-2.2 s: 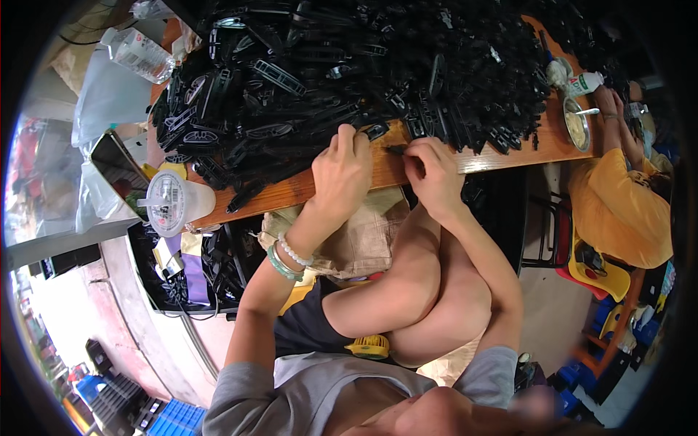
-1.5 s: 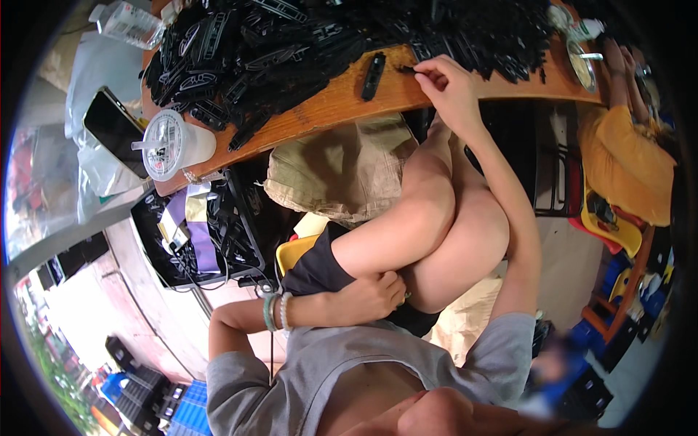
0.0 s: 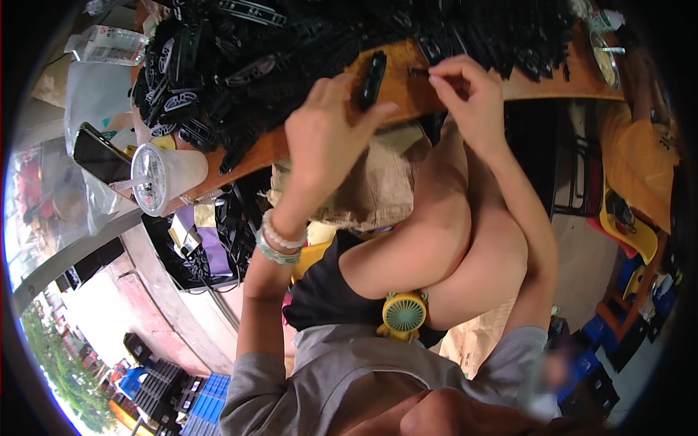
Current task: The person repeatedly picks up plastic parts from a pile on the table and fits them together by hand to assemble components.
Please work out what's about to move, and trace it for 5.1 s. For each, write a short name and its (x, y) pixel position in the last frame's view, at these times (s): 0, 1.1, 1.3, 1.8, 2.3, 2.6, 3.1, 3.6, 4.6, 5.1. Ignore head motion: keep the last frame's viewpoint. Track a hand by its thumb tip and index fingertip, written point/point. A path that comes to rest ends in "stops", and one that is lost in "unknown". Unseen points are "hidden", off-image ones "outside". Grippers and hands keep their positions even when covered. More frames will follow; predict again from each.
long black plastic shell: (372, 80) (364, 139) (360, 139) (356, 169) (271, 202) hidden hidden hidden hidden hidden
small black plastic insert: (420, 73) (381, 132) (376, 135) hidden hidden hidden hidden hidden hidden hidden
long black plastic shell: hidden hidden hidden hidden hidden hidden (325, 118) (358, 119) (361, 136) (326, 182)
small black plastic insert: hidden hidden hidden hidden hidden hidden hidden (410, 79) (379, 129) hidden
left hand: (379, 104)/(350, 78) (378, 146)/(368, 131) (377, 146)/(368, 133) (357, 179)/(353, 161) (256, 151)/(266, 171) (279, 106)/(277, 83) (329, 132)/(311, 118) (391, 134)/(374, 110) (370, 142)/(360, 133) (335, 168)/(330, 150)
right hand: (434, 79)/(431, 73) (397, 137)/(390, 124) (399, 139)/(390, 128) (375, 174)/(363, 149) (456, 31)/(448, 21) (427, 18)/(440, 21) (438, 20)/(447, 21) (421, 85)/(412, 76) (386, 139)/(381, 121) (397, 146)/(397, 133)

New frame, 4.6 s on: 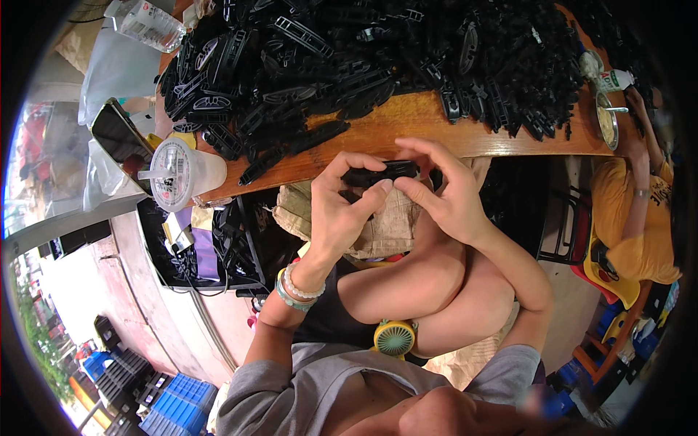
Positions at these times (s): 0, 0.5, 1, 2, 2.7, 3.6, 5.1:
long black plastic shell: (380, 173) (333, 208) hidden hidden hidden hidden hidden
long black plastic shell: hidden hidden hidden (430, 136) (413, 152) hidden hidden
small black plastic insert: hidden hidden hidden (453, 132) (428, 151) hidden hidden
long black plastic shell: hidden hidden hidden hidden hidden (381, 144) (408, 147)
left hand: (387, 180)/(379, 170) (343, 195)/(342, 178) (439, 112)/(454, 93) (423, 145)/(419, 130) (418, 154)/(414, 140) (380, 108)/(373, 119) (399, 154)/(392, 140)
right hand: (402, 180)/(401, 163) (406, 185)/(408, 172) (476, 92)/(480, 82) (460, 139)/(461, 127) (431, 164)/(429, 145) (436, 99)/(437, 81) (426, 140)/(429, 137)

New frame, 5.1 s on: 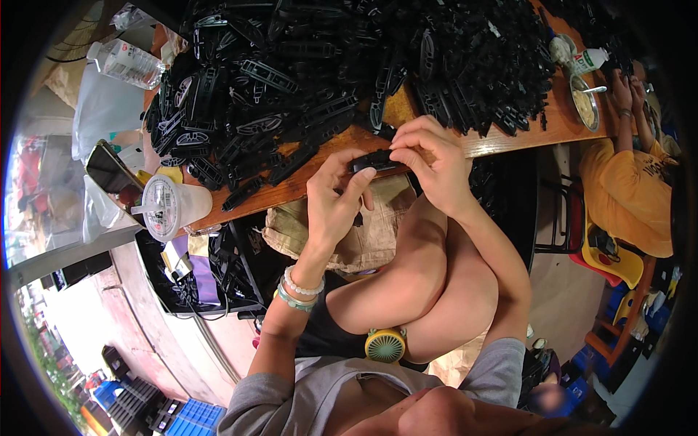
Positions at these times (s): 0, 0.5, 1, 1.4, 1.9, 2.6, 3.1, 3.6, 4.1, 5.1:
long black plastic shell: (376, 161) (370, 179) hidden hidden hidden hidden hidden hidden hidden hidden
long black plastic shell: hidden hidden hidden hidden (351, 182) (325, 166) (325, 166) (325, 166) (344, 156) (348, 163)
left hand: (369, 169)/(362, 156) (372, 184)/(362, 170) (355, 222)/(354, 207) (388, 84)/(392, 58) (357, 183)/(350, 173) (118, 221)/(94, 228) (142, 156)/(94, 164) (235, 236)/(218, 238) (333, 178)/(326, 157) (345, 167)/(345, 154)
right hand: (392, 153)/(395, 149) (383, 191)/(380, 170) (415, 116)/(411, 106) (401, 80)/(403, 66) (429, 50)/(421, 30) (358, 174)/(344, 137) (357, 177)/(340, 143) (364, 176)/(348, 143) (434, 77)/(431, 65) (404, 67)/(405, 52)

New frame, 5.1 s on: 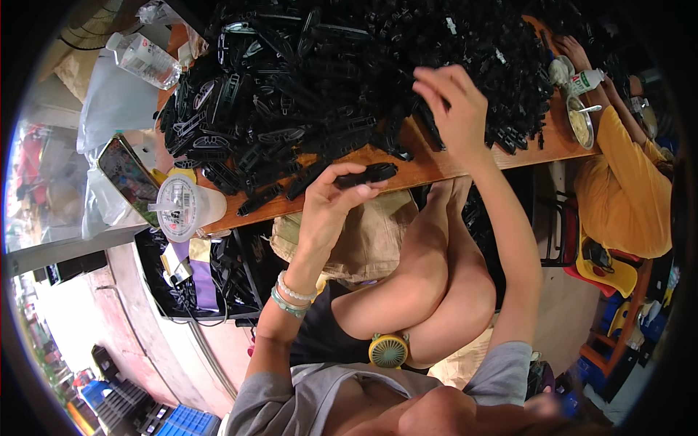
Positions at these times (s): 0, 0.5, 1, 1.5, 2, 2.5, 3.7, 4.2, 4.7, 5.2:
long black plastic shell: (365, 175) (375, 180) (380, 183) (372, 192) (380, 193) hidden hidden hidden hidden hidden
small black plastic insert: hidden (399, 170) (389, 173) (388, 187) hidden hidden hidden hidden hidden hidden
long black plastic shell: hidden hidden hidden hidden hidden hidden (377, 152) (369, 176) (363, 220) hidden
left hand: (360, 180)/(360, 167) (379, 188)/(376, 169) (381, 194)/(373, 173) (383, 199)/(376, 179) (373, 196)/(371, 191) (401, 137)/(382, 119) (399, 182)/(388, 172) (385, 179)/(375, 168) (367, 222)/(369, 214) (377, 191)/(379, 184)
right hand: (419, 88)/(422, 75) (399, 178)/(410, 166) (401, 179)/(400, 168) (398, 192)/(393, 182) (391, 198)/(385, 181) (446, 47)/(447, 37) (400, 159)/(394, 146) (398, 169)/(393, 159) (389, 216)/(382, 200) (417, 117)/(415, 110)

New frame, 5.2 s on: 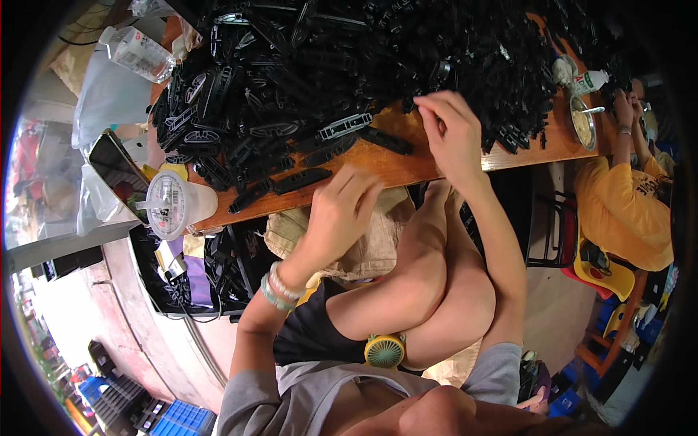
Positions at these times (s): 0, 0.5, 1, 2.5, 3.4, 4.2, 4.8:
long black plastic shell: (385, 141) (398, 152) (396, 161) (372, 218) hidden hidden hidden
small black plastic insert: hidden hidden (422, 139) (380, 217) hidden hidden hidden
left hand: (373, 188)/(374, 180) (390, 165)/(391, 147) (393, 173)/(384, 155) (361, 220)/(362, 206) (428, 145)/(438, 106) (467, 168)/(482, 155) (419, 177)/(438, 160)
right hand: (415, 111)/(413, 104) (400, 95)/(397, 78) (429, 146)/(422, 132) (380, 223)/(375, 210) (448, 57)/(459, 35) (438, 61)/(448, 44) (418, 85)/(421, 66)

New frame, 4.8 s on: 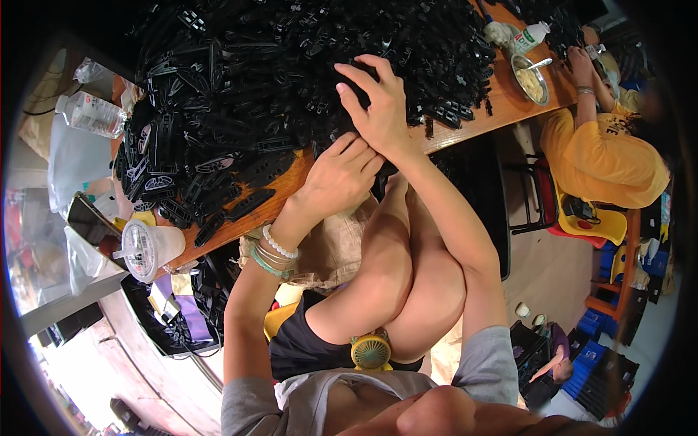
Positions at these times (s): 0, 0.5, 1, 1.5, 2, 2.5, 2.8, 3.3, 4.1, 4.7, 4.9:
long black plastic shell: hidden (390, 195) (394, 191) (356, 204) (358, 208) (351, 206) (355, 220) hidden hidden hidden hidden
small black plastic insert: hidden hidden hidden (411, 148) (372, 199) (364, 198) (369, 215) hidden hidden hidden hidden
long black plastic shell: hidden hidden hidden hidden hidden hidden hidden hidden (354, 164) (330, 176) (345, 194)
small black plastic insert: hidden hidden hidden hidden hidden hidden hidden hidden (377, 168) (400, 158) (388, 188)
left hand: (365, 176)/(379, 156) (372, 195)/(386, 171) (374, 195)/(389, 169) (364, 210)/(348, 197) (375, 212)/(363, 190) (368, 213)/(360, 195) (354, 226)/(353, 214) (351, 174)/(347, 164) (341, 171)/(346, 160) (301, 182)/(313, 168) (349, 208)/(346, 182)
right hand: (341, 88)/(340, 69) (344, 104)/(340, 80) (434, 86)/(424, 84) (413, 151)/(411, 143) (383, 201)/(376, 190) (378, 201)/(372, 192) (373, 224)/(365, 203) (384, 182)/(378, 170) (381, 173)/(381, 163) (402, 173)/(408, 166) (393, 190)/(399, 181)

